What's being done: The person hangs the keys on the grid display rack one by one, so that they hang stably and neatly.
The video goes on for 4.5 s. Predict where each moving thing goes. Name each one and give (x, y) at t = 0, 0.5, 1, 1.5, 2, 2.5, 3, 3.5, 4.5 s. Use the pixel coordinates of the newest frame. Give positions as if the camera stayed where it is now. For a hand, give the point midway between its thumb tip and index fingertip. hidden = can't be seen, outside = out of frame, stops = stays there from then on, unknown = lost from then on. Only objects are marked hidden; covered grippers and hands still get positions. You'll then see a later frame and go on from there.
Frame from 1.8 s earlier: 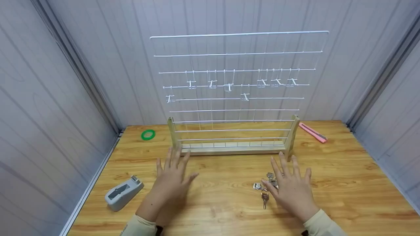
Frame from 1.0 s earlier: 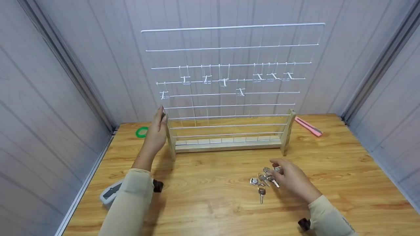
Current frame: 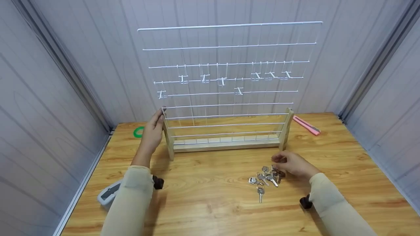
silver key on a ring: (274, 170) (274, 168) (273, 167) (274, 166) (258, 158) (217, 143) (180, 124) (164, 111) (164, 104)
right hand: (270, 162) (270, 164) (270, 166) (269, 165) (251, 153) (212, 137) (175, 115) (159, 102) (164, 97)

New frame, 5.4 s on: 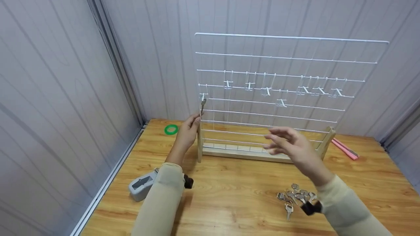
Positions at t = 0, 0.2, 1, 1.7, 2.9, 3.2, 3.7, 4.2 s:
right hand: (268, 134) (284, 151) (295, 184) (288, 186) stops

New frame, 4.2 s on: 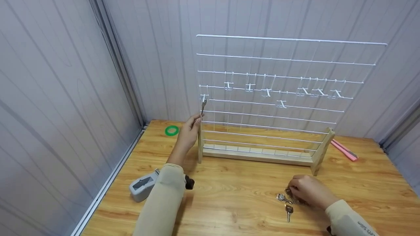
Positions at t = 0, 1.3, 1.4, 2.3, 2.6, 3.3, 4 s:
silver key on a ring: (291, 192) (268, 173) (264, 170) (235, 115) (231, 102) (230, 96) (228, 95)
right hand: (286, 188) (267, 164) (264, 162) (235, 106) (231, 92) (230, 86) (232, 88)

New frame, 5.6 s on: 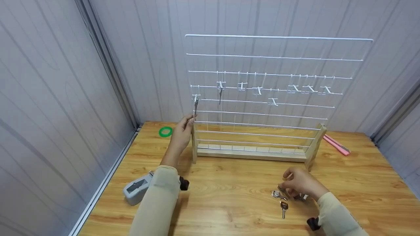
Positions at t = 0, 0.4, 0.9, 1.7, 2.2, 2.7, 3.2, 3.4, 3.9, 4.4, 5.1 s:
silver key on a ring: (283, 189) (282, 192) (281, 194) (278, 187) (270, 173) (256, 147) (246, 121) (244, 113) (240, 99) (238, 98) (238, 96)
right hand: (279, 182) (279, 186) (277, 187) (272, 179) (265, 166) (251, 140) (243, 115) (242, 106) (239, 93) (237, 92) (238, 89)

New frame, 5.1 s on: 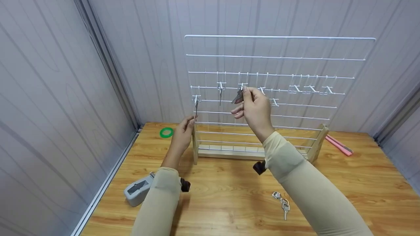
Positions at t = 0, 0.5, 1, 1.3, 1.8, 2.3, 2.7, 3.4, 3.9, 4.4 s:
silver key on a ring: (276, 195) (276, 195) (276, 195) (276, 195) (276, 195) (276, 195) (276, 195) (275, 196) (269, 190) (269, 186)
right hand: (238, 90) (238, 91) (239, 92) (243, 99) (264, 125) (271, 167) (272, 194) (271, 195) (272, 192) (273, 183)

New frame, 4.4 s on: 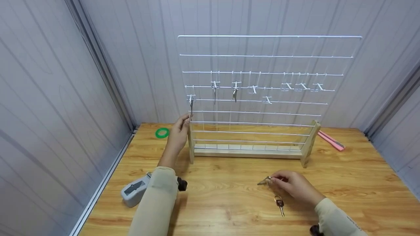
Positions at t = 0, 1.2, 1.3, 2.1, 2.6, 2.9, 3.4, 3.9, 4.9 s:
silver key on a ring: (264, 182) (258, 139) (255, 134) (252, 104) (251, 102) (250, 101) (250, 100) (253, 96) (253, 96)
right hand: (268, 179) (262, 135) (260, 129) (256, 97) (255, 93) (254, 93) (252, 93) (260, 104) (299, 163)

